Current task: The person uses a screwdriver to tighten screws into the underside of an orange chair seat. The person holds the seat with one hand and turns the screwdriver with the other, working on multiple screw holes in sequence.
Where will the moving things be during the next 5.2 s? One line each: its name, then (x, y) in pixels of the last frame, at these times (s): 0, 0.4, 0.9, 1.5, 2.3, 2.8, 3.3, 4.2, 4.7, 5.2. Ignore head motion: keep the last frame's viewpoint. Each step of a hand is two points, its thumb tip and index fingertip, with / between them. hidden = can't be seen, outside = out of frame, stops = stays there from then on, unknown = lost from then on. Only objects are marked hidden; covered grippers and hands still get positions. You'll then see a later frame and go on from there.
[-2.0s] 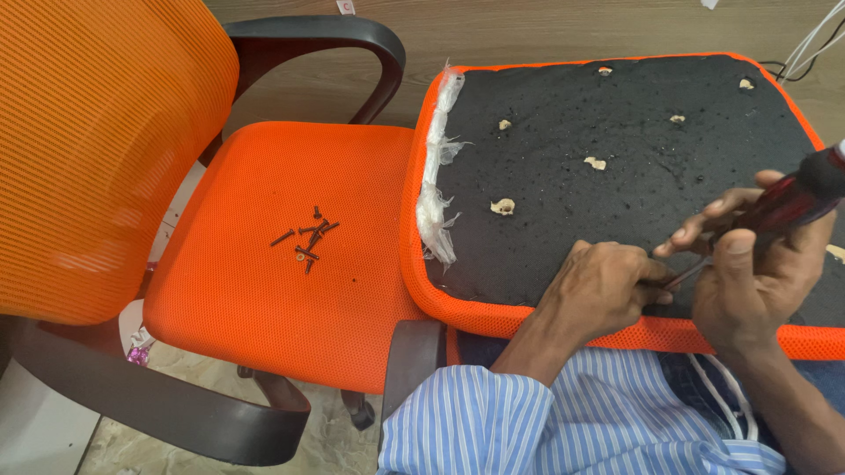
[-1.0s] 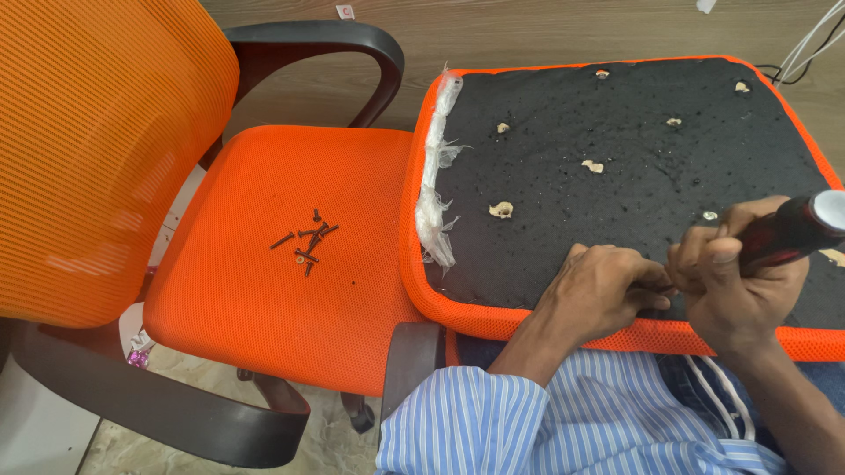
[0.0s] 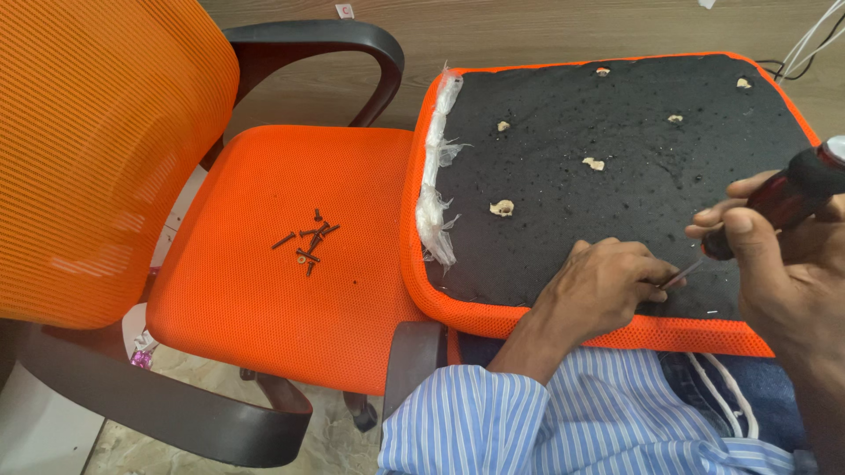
red and black screwdriver: (768, 208) (768, 206) (787, 214) (770, 215) (757, 220) (740, 235) (764, 216) (770, 210) (739, 213) (761, 216)
left hand: (659, 291)/(670, 290) (662, 296)/(667, 289) (660, 297)/(663, 288) (659, 296)/(667, 285) (655, 299)/(660, 289) (665, 307)/(653, 298) (632, 294)/(645, 291) (660, 293)/(654, 290) (670, 298)/(648, 294) (656, 290)/(646, 295)
right hand: (736, 209)/(731, 196) (722, 208)/(726, 202) (743, 213)/(739, 236) (718, 202)/(754, 191) (709, 227)/(777, 190) (714, 248)/(715, 225) (719, 250)/(733, 194) (762, 250)/(756, 210) (766, 236)/(698, 239) (781, 261)/(713, 212)

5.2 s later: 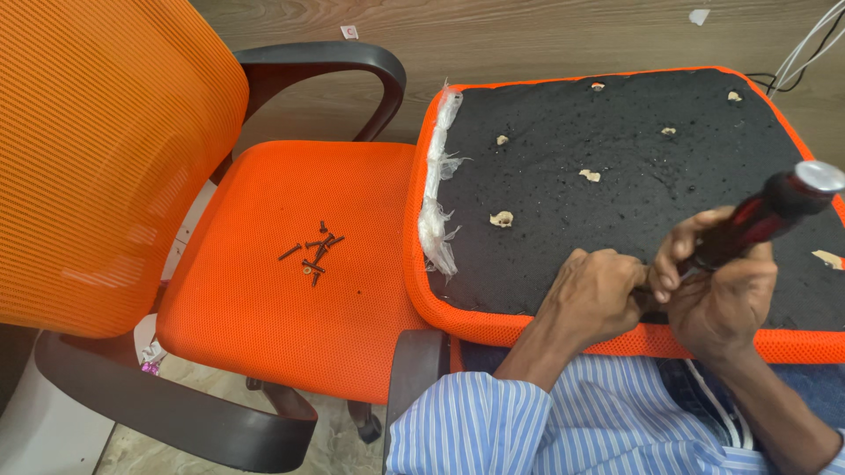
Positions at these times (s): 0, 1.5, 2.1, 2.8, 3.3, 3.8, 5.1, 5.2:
red and black screwdriver: (745, 228) (740, 220) (722, 227) (725, 228) (731, 223) (748, 218) (743, 233) (740, 237)
left hand: (649, 299)/(640, 304) (669, 310)/(651, 299) (669, 312)/(652, 298) (672, 308)/(656, 300) (675, 314)/(655, 297) (675, 304)/(657, 301) (680, 315)/(670, 292) (679, 312)/(677, 290)
right hand: (764, 271)/(701, 224) (749, 255)/(702, 223) (746, 255)/(702, 228) (731, 246)/(691, 225) (718, 265)/(705, 216) (713, 263)/(713, 225) (712, 275)/(704, 256) (717, 275)/(694, 247)

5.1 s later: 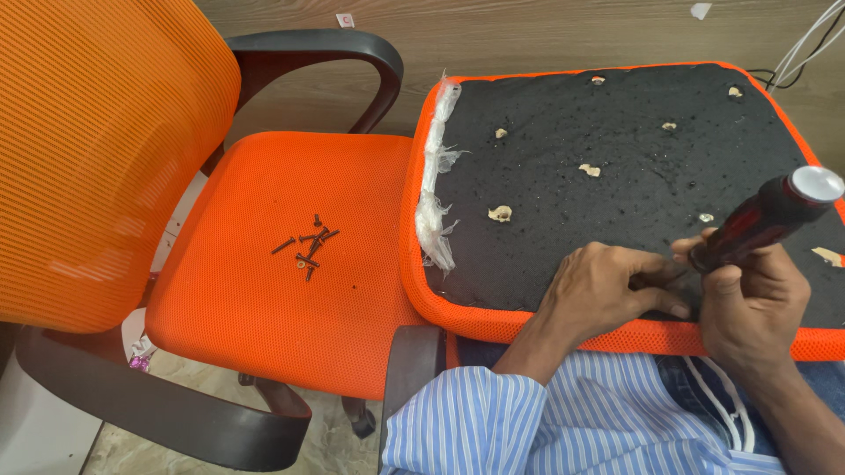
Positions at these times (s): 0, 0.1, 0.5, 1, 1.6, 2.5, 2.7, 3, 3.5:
red and black screwdriver: (747, 230) (745, 234) (771, 231) (774, 232) (765, 229) (750, 229) (754, 224) (770, 234) (765, 223)
right hand: (715, 272)/(707, 252) (721, 272)/(697, 243) (722, 280)/(716, 251) (744, 283)/(718, 254) (741, 286)/(718, 247) (722, 273)/(712, 256) (738, 265)/(709, 249) (710, 279)/(721, 248) (719, 273)/(720, 249)

